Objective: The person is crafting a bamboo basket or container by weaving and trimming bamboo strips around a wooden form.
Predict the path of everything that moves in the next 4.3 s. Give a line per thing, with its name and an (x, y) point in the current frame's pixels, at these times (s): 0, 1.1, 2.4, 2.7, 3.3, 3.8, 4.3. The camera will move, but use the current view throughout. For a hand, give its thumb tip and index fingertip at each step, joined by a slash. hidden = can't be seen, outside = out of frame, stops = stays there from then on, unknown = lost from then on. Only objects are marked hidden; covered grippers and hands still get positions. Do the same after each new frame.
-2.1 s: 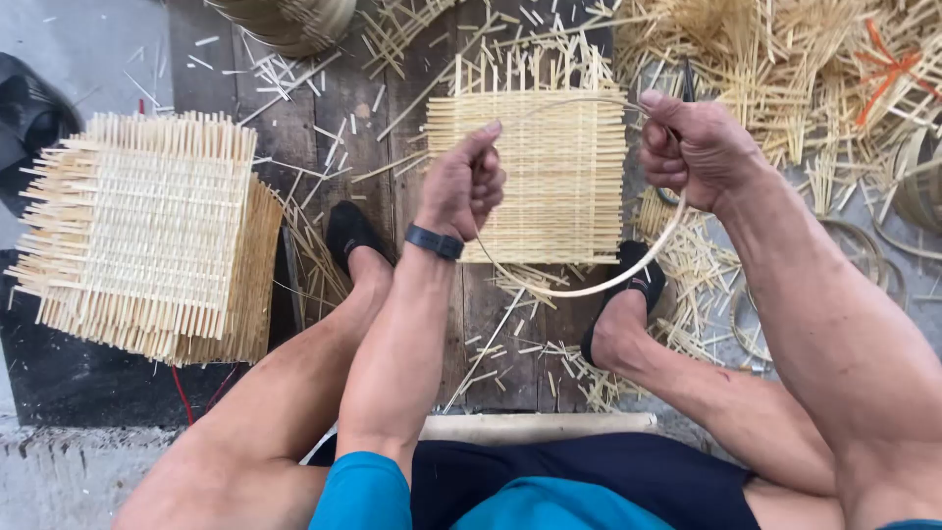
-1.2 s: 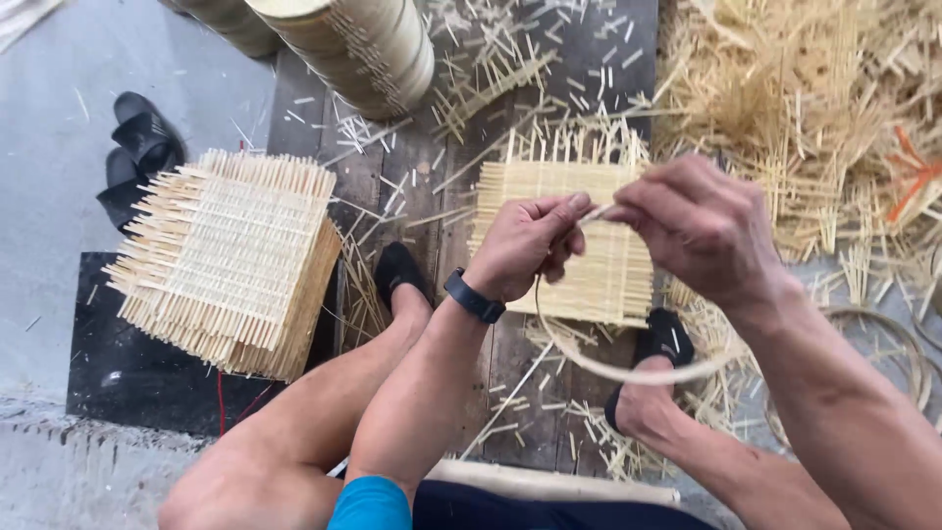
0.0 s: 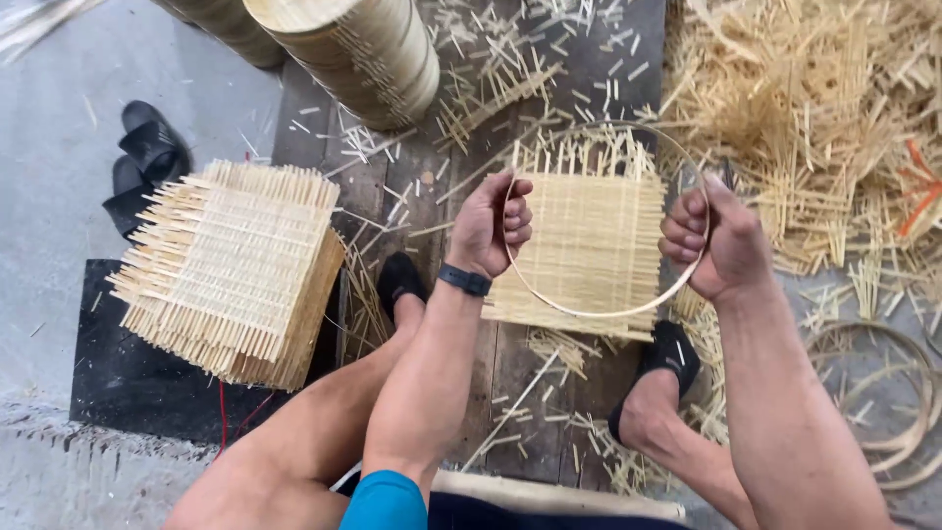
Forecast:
thin bamboo hoop: (606, 218) (550, 243) (565, 251) (567, 264) (570, 242) (557, 270) (551, 272)
woven bamboo mat: (577, 243) (577, 243) (561, 209) (569, 213) (569, 205) (560, 226) (561, 243)
left hand: (505, 170)/(521, 192) (484, 235)/(485, 223) (558, 195)/(557, 185) (558, 197)/(555, 202) (556, 187)/(555, 187) (550, 204)/(539, 219) (534, 213)/(522, 232)
right hand: (716, 171)/(709, 213) (611, 241)/(619, 238) (518, 320)/(521, 259) (530, 310)/(524, 270) (530, 295)/(525, 255) (566, 213)/(566, 208) (583, 215)/(587, 225)

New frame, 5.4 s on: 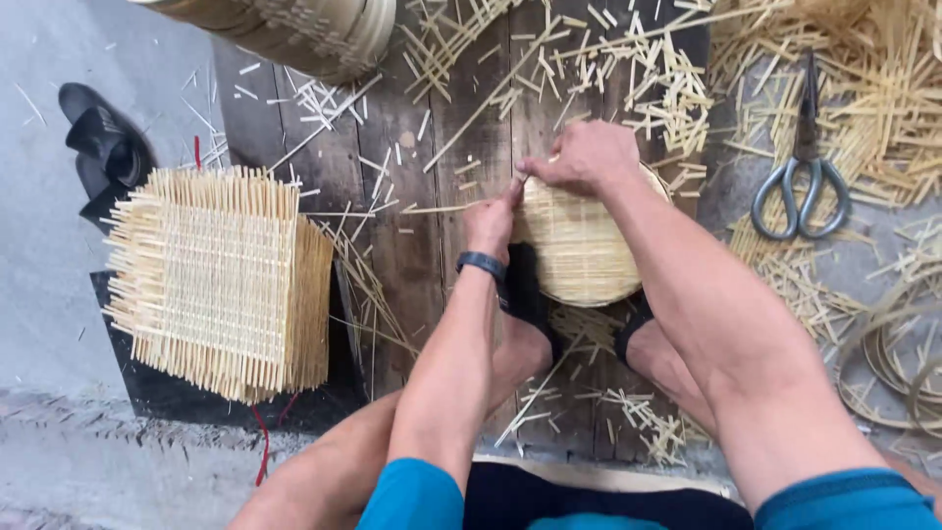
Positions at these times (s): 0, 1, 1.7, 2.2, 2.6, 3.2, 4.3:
thin bamboo hoop: (589, 233) hidden hidden hidden hidden hidden (620, 224)
woven bamboo mat: (586, 236) (607, 193) (621, 201) (619, 206) (624, 223) stops
round wooden form with handle: hidden (606, 189) (618, 199) (622, 205) (631, 220) (630, 224) (623, 225)
large metal scissors: (804, 165) (774, 161) (837, 212) (744, 244) (730, 221) (713, 193) (742, 192)
left hand: (517, 181)/(519, 204) (603, 214)/(554, 175) (637, 232)/(630, 179) (640, 238)/(613, 165) (638, 251)/(616, 170) (623, 261)/(664, 176) (596, 262)/(636, 197)
right hand: (516, 175)/(554, 168) (751, 210)/(799, 179) (783, 242)/(782, 242) (724, 256)/(766, 249) (746, 229)/(770, 226) (727, 212)/(760, 197) (747, 228)/(784, 192)

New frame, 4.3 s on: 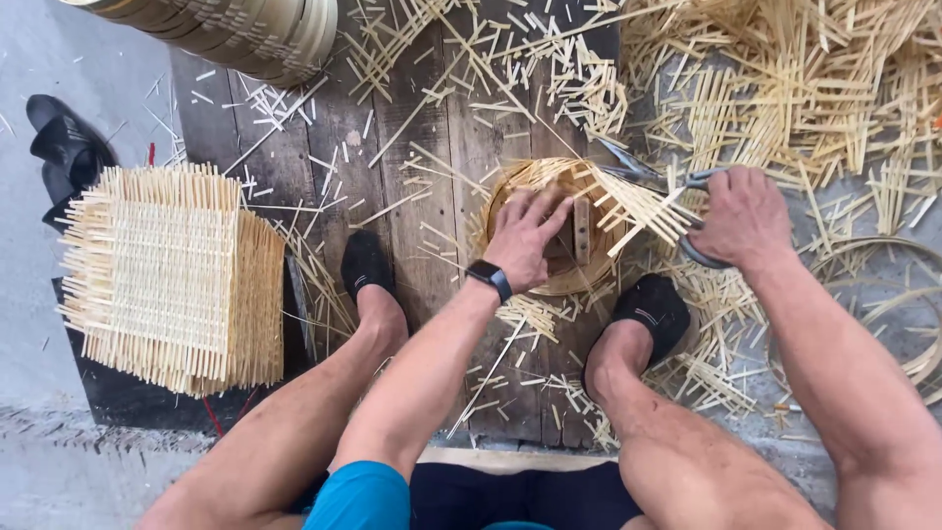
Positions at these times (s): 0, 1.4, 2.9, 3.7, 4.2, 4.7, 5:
thin bamboo hoop: (553, 228) (543, 224) (541, 227) (542, 238) (539, 214) (526, 218) (536, 221)
round wooden form with handle: (556, 230) (543, 225) (541, 227) (542, 238) (540, 214) (524, 218) (534, 222)
large metal scissors: (677, 194) (649, 213) (643, 221) (642, 217) (760, 292) (916, 112) (791, 176)
woven bamboo offcut strip: (633, 206) (662, 211) (624, 229) (624, 229) (624, 229) hidden hidden
left hand: (536, 267)/(565, 202) (566, 273)/(538, 178) (524, 268)/(572, 207) (523, 271)/(575, 234) (548, 202)/(535, 176) (507, 132)/(473, 106) (531, 150)/(520, 141)
right hand: (683, 229)/(716, 193) (676, 220)/(693, 213) (673, 223)/(685, 196) (667, 219)/(682, 204) (747, 311)/(762, 324) (848, 149)/(917, 155) (735, 218)/(768, 218)

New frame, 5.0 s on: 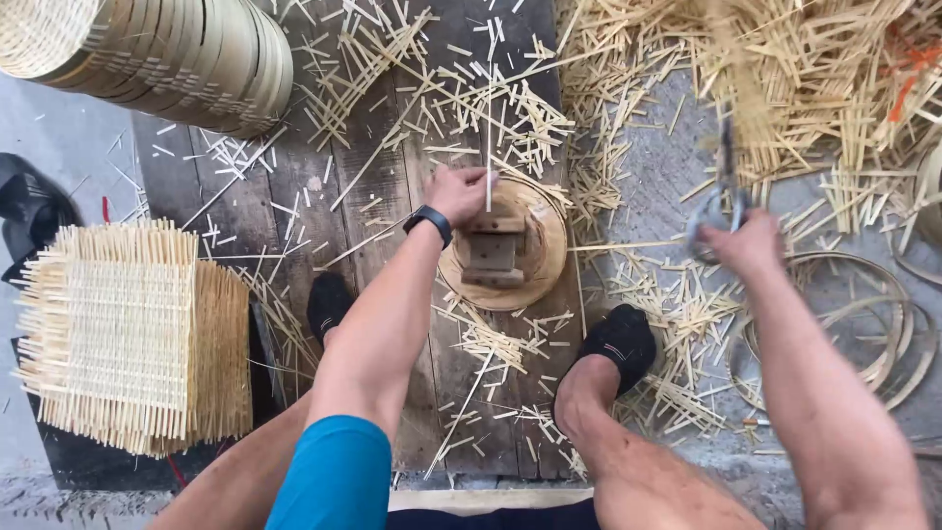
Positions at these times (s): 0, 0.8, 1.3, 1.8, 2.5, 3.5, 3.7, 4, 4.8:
thin bamboo hoop: (502, 243) (532, 261) (539, 270) (524, 240) (510, 210) (475, 230) stops
woven bamboo mat: hidden hidden hidden hidden (504, 205) (475, 230) stops
round wooden form with handle: (500, 244) (531, 261) (537, 267) (521, 240) (532, 219) (654, 252) (635, 262) (630, 261) (680, 223)
large metal scissors: (724, 194) (670, 218) (670, 218) (670, 218) (670, 218) (670, 218) (670, 218) (670, 218) hidden
left hand: (494, 175)/(484, 166) (472, 216)/(466, 221) (477, 241)/(474, 240) (484, 272)/(492, 271) (476, 236)/(478, 214) (530, 261)/(493, 216) (539, 274)/(535, 248) (473, 267)/(460, 248) (421, 237)/(413, 233)
right hand: (695, 230)/(727, 228) (591, 268)/(592, 263) (605, 276)/(596, 277) (575, 277)/(574, 283) (522, 239)/(533, 212) (694, 281)/(666, 251) (673, 291)/(653, 256) (656, 293)/(647, 257) (536, 261)/(544, 255)

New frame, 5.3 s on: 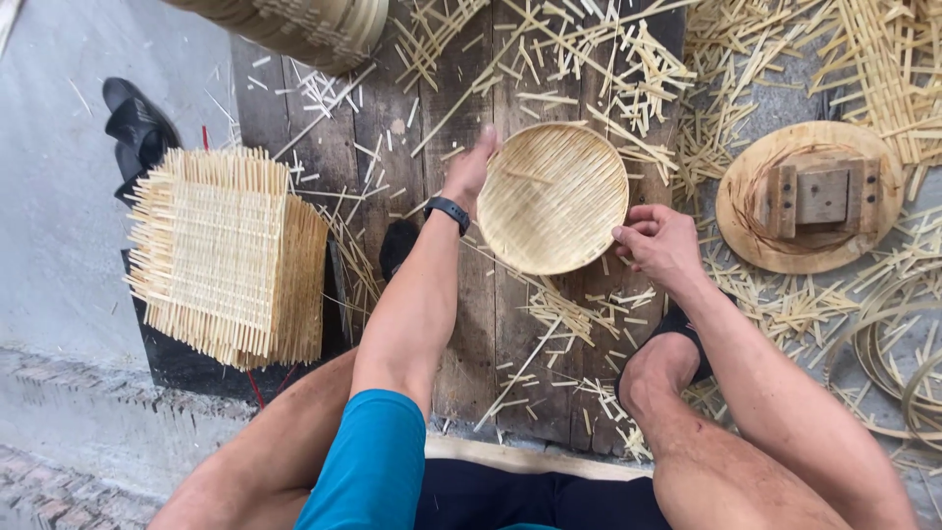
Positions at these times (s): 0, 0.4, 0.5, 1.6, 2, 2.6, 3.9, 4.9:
thin bamboo hoop: (553, 199) (555, 204) (561, 206) outside outside outside hidden hidden
woven bamboo mat: (553, 199) (555, 204) (561, 206) outside outside outside hidden hidden
round wooden form with handle: (810, 197) (810, 197) (810, 197) (810, 197) (810, 197) (838, 201) (617, 184) hidden
woven bamboo mat: (210, 247) (210, 247) (210, 247) (210, 247) (210, 247) (210, 247) (196, 223) (606, 201)
left hand: (492, 132)/(499, 158) (493, 145)/(504, 156) (498, 152)/(506, 151) (259, 5)/outside outside (446, 91)/(445, 52) (253, 222)/(253, 228) (520, 228)/(518, 217)

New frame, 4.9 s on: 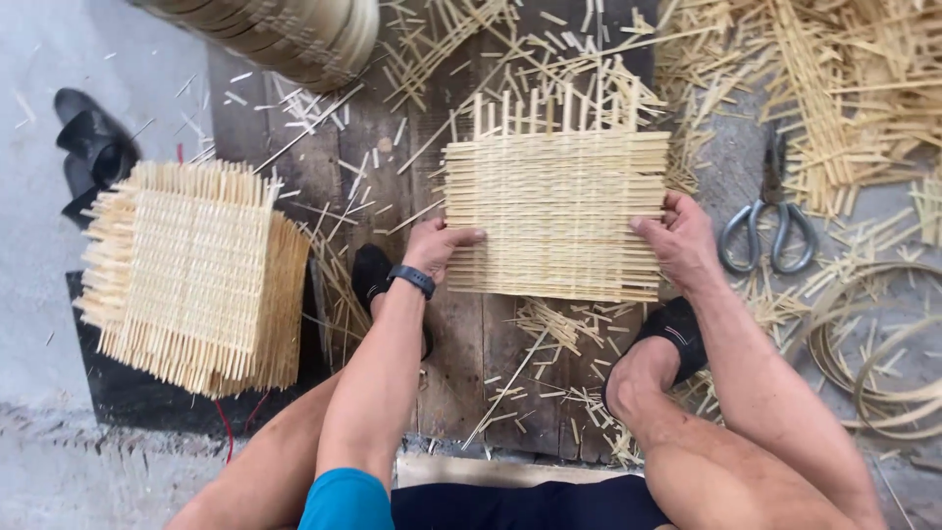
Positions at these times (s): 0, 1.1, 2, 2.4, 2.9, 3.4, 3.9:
woven bamboo mat: (556, 206) (541, 203) (539, 224) stops
thin bamboo hoop: hidden outside (619, 266) (598, 240) (554, 199) (551, 209) (559, 214)
left hand: (479, 233)/(476, 224) (525, 277)/(531, 279) (493, 190)/(502, 229) (482, 171)/(490, 201) (465, 179)/(466, 185) (476, 197)/(471, 188) (486, 208)/(478, 200)
right hand: (638, 221)/(648, 199) outside (756, 128)/(713, 185) (723, 153)/(731, 213) (632, 195)/(644, 177) (625, 199)/(634, 192) (631, 203)/(642, 197)

